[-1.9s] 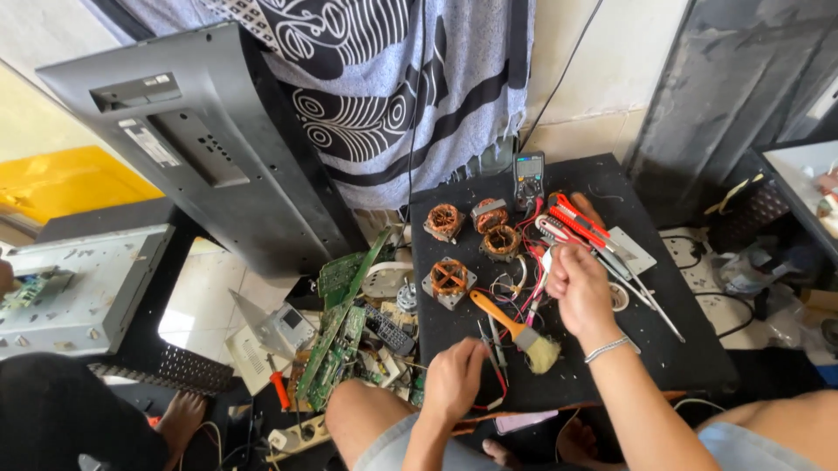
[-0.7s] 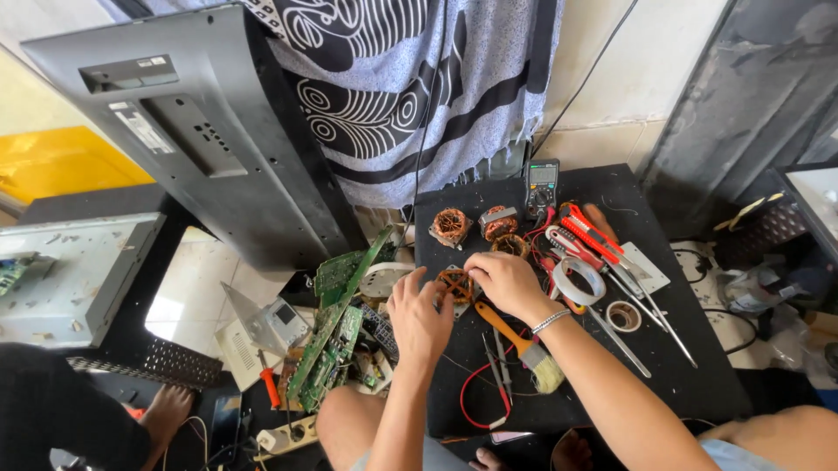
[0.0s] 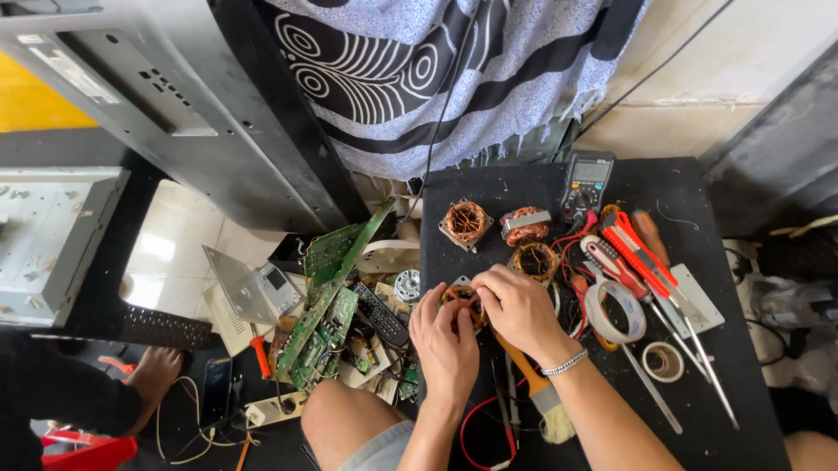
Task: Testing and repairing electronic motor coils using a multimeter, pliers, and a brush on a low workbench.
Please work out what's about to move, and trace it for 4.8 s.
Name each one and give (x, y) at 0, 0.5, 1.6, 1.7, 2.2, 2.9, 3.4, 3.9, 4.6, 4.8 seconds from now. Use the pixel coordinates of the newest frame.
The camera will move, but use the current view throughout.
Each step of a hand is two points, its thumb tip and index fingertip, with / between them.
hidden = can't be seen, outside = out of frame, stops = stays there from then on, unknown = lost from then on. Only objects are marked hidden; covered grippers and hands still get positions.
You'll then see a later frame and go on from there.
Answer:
thin copper wire strand: hidden hidden (472, 404) (473, 404) (481, 411) (478, 410) (464, 398) (461, 384) (459, 388) (458, 391)
left hand: (466, 310)/(464, 302) (458, 319)/(449, 307) (458, 311)/(451, 302) (459, 312)/(459, 305) (460, 305)/(459, 298) (453, 302)/(449, 300) (450, 290)/(446, 293) (458, 289)/(451, 291) (463, 289)/(454, 273) (467, 287)/(456, 277)
right hand: (481, 288)/(474, 292) (480, 276)/(471, 282) (481, 290)/(469, 276) (483, 289)/(473, 276) (474, 300)/(466, 277) (472, 306)/(466, 279) (466, 304)/(465, 281) (480, 292)/(472, 286) (476, 291)/(473, 297) (473, 308)/(467, 312)

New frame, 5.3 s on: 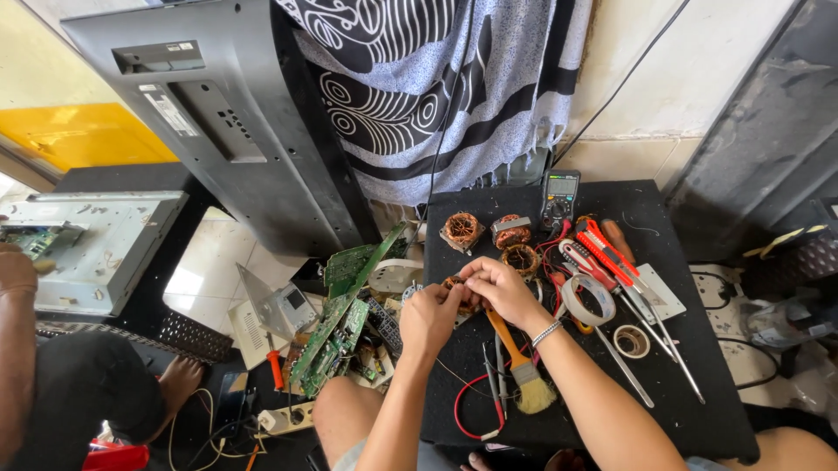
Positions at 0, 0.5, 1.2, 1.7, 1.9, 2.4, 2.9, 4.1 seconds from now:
thin copper wire strand: (456, 374) (451, 373) (439, 413) (448, 405) hidden hidden hidden hidden
left hand: (460, 289)/(453, 303) (446, 290)/(450, 292) (471, 295)/(451, 284) (451, 281)/(444, 286) (460, 275)/(451, 279) (463, 299)/(458, 288) (459, 311)/(463, 309) (441, 287)/(443, 268)
right hand: (470, 282)/(459, 277) (461, 284)/(462, 285) (469, 273)/(464, 275) (468, 275)/(463, 285) (453, 297)/(462, 304) (465, 275)/(448, 267) (461, 277)/(463, 276) (455, 280)/(457, 271)

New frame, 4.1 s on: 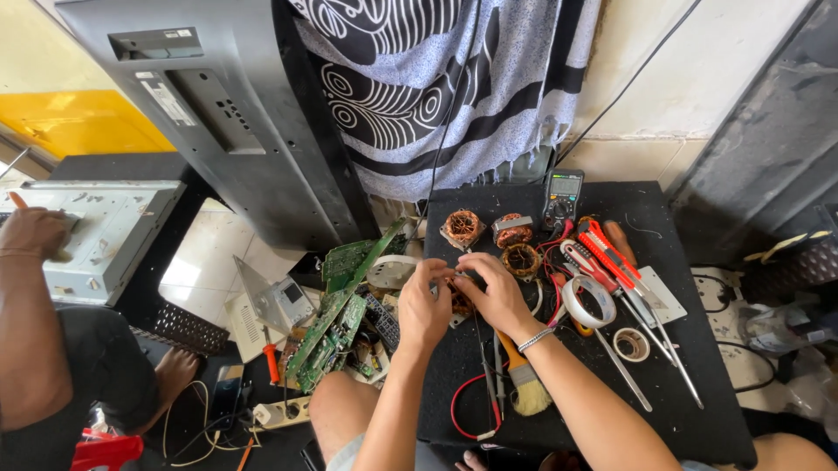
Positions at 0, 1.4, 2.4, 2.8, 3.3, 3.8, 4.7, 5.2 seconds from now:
thin copper wire strand: hidden hidden (459, 343) (455, 344) (452, 346) (460, 352) (472, 355) (475, 355)
left hand: (442, 286)/(444, 266) (457, 279)/(444, 280) (440, 285)/(436, 286) (441, 287)/(435, 288) (438, 283)/(435, 287) (442, 286)/(440, 286) stops
right hand: (455, 279)/(457, 269) (455, 296)/(461, 295) (460, 283)/(454, 278) (457, 281)/(445, 272) (450, 289)/(452, 285) (457, 292)/(450, 291) (461, 295)/(449, 289) (460, 299)/(449, 289)

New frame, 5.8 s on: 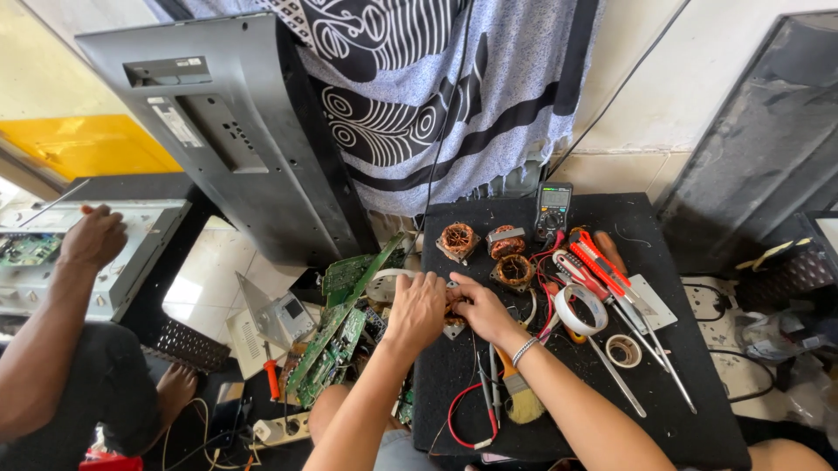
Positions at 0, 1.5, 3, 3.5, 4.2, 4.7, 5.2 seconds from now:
right hand: (456, 309)/(445, 300) (451, 304)/(447, 294) (449, 294)/(447, 302) (458, 292)/(470, 297) (470, 299)/(471, 305) (472, 316)/(464, 309) (477, 329)/(483, 334)

